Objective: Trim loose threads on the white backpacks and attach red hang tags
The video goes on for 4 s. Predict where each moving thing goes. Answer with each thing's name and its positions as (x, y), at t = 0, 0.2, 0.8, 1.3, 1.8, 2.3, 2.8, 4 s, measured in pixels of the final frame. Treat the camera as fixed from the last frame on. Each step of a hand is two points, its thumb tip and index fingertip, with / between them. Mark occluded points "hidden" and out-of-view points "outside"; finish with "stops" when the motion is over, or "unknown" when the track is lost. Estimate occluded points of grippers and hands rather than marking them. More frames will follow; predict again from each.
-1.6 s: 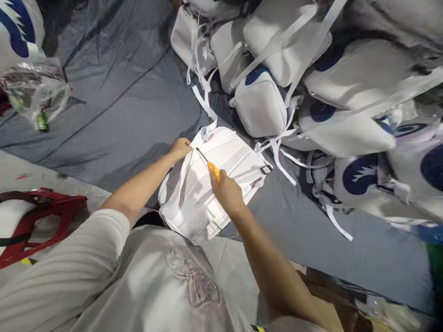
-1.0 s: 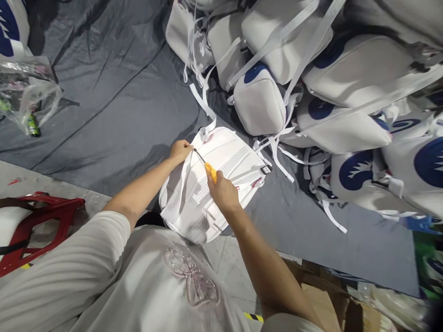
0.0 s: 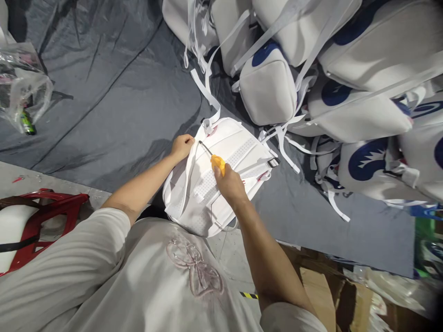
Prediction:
white backpack with blue shark-mouth print: (216, 175) (216, 175) (216, 174) (217, 175) (231, 173) (234, 173) (236, 174) (230, 180)
orange air blow gun: (218, 163) (220, 164) (220, 165) (226, 175) (234, 201) (247, 210) (244, 211) hidden
left hand: (192, 141)/(195, 144) (193, 141)/(195, 144) (192, 141)/(195, 144) (196, 141)/(198, 145) (229, 153)/(225, 158) (230, 151)/(224, 155) (230, 153)/(224, 156) (232, 170)/(228, 173)
right hand: (215, 168)/(218, 172) (218, 168)/(221, 172) (216, 168)/(219, 173) (224, 174)/(221, 174) (236, 202)/(227, 196) (248, 211)/(233, 201) (248, 211)/(232, 204) unknown

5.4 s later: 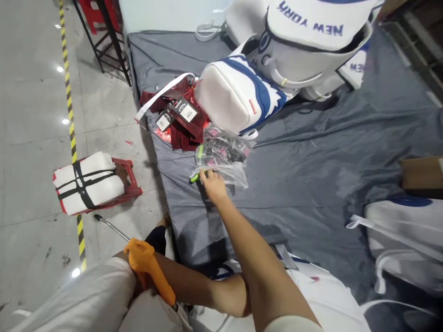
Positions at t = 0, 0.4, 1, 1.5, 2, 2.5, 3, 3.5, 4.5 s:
orange air blow gun: hidden hidden (171, 257) outside outside outside outside outside outside
green pen-shaped tool: (195, 177) (196, 186) outside outside outside hidden hidden outside outside
right hand: (207, 180)/(201, 172) (203, 182)/(199, 177) outside outside outside outside outside outside outside

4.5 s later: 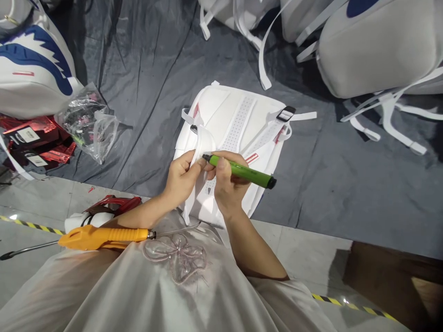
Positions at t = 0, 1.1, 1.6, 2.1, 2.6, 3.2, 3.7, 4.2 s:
white backpack with blue shark-mouth print: (230, 149) (230, 148) (227, 149) (227, 150) (226, 148) (200, 166) hidden hidden
orange air blow gun: (95, 238) (97, 234) (96, 234) (94, 236) (93, 234) (117, 224) hidden hidden
green pen-shaped tool: (240, 171) (246, 163) (240, 164) (243, 163) (245, 158) (168, 131) (114, 159) (106, 145)
left hand: (209, 158)/(210, 163) (211, 156)/(209, 163) (207, 158)/(206, 163) (207, 158)/(206, 162) (203, 156)/(203, 158) (188, 159)/(191, 153) unknown
right hand: (222, 155)/(215, 155) (227, 149)/(217, 154) (222, 148)/(214, 154) (230, 149)/(217, 152) (233, 145)/(219, 152) (144, 140)/(146, 130) (109, 158)/(112, 154) (94, 194)/(102, 183)

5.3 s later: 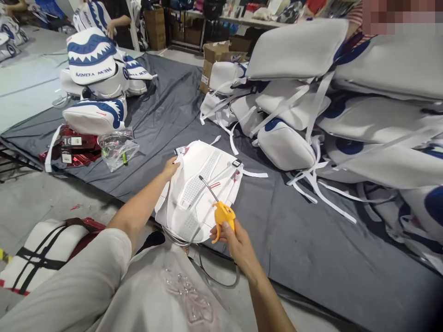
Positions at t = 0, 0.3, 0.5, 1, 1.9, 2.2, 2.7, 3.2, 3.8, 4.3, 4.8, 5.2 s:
white backpack with blue shark-mouth print: (199, 191) (201, 190) (200, 188) (199, 186) (200, 187) (208, 175) (211, 174) stops
orange air blow gun: (224, 217) (219, 205) (216, 200) (225, 204) (248, 226) (255, 234) (231, 233) (230, 221) (233, 224) (231, 223) (237, 263) (211, 255)
left hand: (187, 164)/(184, 157) (192, 169)/(194, 161) (190, 169)/(194, 162) (191, 171)/(192, 159) (207, 196)/(205, 197) (226, 191)/(227, 184) (186, 181)/(190, 186) (183, 177)/(195, 186) (181, 175)/(198, 184) (184, 178)/(197, 184) (189, 178)/(202, 187) (204, 222)/(218, 204)
right hand: (225, 220)/(218, 220) (216, 209)/(213, 210) (212, 204)/(212, 208) (223, 207)/(223, 208) (245, 227)/(242, 225) (256, 238)/(256, 235) (229, 237)/(232, 235) (228, 226)/(233, 225) (229, 227)/(234, 227) (230, 230)/(236, 222) (230, 266)/(235, 258) (210, 260)/(212, 255)

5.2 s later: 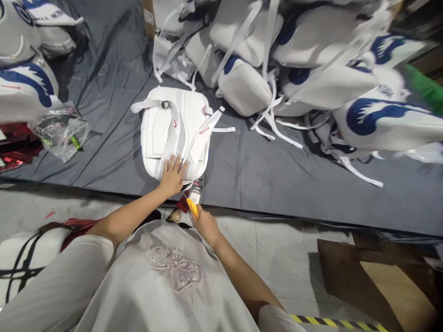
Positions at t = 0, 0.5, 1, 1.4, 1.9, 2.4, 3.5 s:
white backpack with blue shark-mouth print: (176, 135) (177, 141) (186, 140) (183, 138) (191, 146) (187, 138) (194, 138)
orange air blow gun: (192, 207) (191, 201) (206, 211) (218, 221) (198, 199) (180, 178) (219, 192)
left hand: (180, 182)/(188, 162) (185, 167)/(196, 148) (188, 191)/(189, 184) (176, 156)/(178, 151) (213, 173)/(210, 175) (190, 134)/(182, 138) (197, 137)/(186, 144)
right hand: (192, 212)/(193, 208) (192, 208)/(193, 202) (205, 214)/(205, 206) (215, 223)/(213, 227) unknown

